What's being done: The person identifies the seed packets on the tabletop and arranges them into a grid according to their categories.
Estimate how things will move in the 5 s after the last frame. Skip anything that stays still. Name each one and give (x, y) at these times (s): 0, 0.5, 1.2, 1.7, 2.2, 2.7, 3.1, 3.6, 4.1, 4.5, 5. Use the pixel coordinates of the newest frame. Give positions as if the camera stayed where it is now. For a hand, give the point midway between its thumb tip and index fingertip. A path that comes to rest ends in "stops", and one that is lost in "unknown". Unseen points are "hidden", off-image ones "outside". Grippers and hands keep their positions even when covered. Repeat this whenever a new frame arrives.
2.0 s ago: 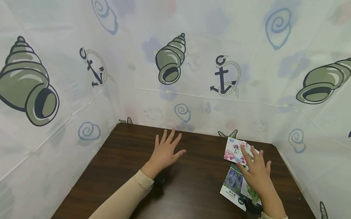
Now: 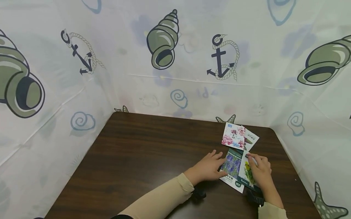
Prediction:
purple lavender seed packet: (233, 169) (232, 169) (230, 167) (227, 168) (222, 166) (219, 163) (217, 164) (216, 163) (211, 157) (208, 155) (201, 150)
left hand: (222, 166) (226, 176) (222, 174) (220, 172) (216, 174) (215, 170) (213, 170) (212, 169) (209, 164) (207, 161) (201, 156)

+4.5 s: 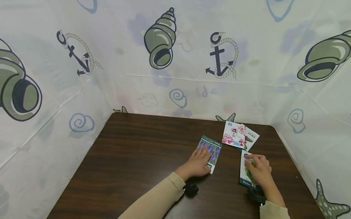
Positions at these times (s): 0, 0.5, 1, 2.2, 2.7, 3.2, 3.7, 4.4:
purple lavender seed packet: (208, 154) (202, 149) (198, 146) (183, 138) (175, 134) (169, 132) (161, 129) (160, 128)
left hand: (207, 160) (201, 155) (197, 151) (184, 142) (177, 137) (171, 135) (163, 132) (161, 131)

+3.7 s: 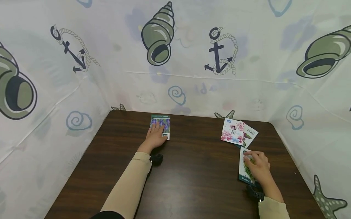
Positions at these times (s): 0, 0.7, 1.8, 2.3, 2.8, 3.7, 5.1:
yellow flower seed packet: (249, 167) (249, 167) (242, 166) (235, 165) (229, 164) (220, 158) (207, 152)
right hand: (239, 155) (238, 158) (229, 160) (223, 161) (218, 164) (213, 162) (202, 163)

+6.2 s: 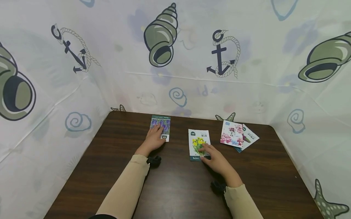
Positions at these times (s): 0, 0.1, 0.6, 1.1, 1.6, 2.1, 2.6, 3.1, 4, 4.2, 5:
yellow flower seed packet: (200, 145) (198, 144) (194, 137) (192, 134) stops
right hand: (194, 154) (193, 153) (189, 146) (187, 144) (188, 143) (188, 143) (189, 142) (195, 138) (217, 130) (223, 130) (222, 135)

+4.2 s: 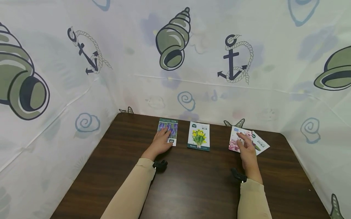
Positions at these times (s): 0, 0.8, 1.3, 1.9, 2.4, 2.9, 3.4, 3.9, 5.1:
pink blossom seed packet: (241, 140) (240, 140) (237, 143) (232, 144) (228, 146) (226, 146) (226, 147) (226, 148) (227, 153)
right hand: (233, 136) (231, 141) (229, 144) (225, 145) (220, 146) (220, 145) (220, 145) (215, 146) (215, 149)

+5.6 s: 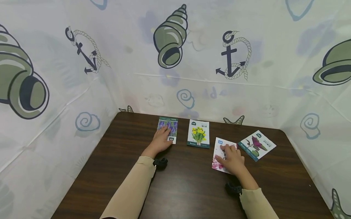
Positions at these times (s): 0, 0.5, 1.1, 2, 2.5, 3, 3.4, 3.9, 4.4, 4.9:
pink blossom seed packet: (225, 156) (220, 163) (215, 167) (206, 173) (198, 177) (186, 181) (176, 183) (168, 179) (162, 174) (161, 172)
right hand: (213, 151) (209, 159) (204, 163) (193, 168) (184, 172) (173, 178) (166, 183) (164, 181) (162, 178) (163, 178)

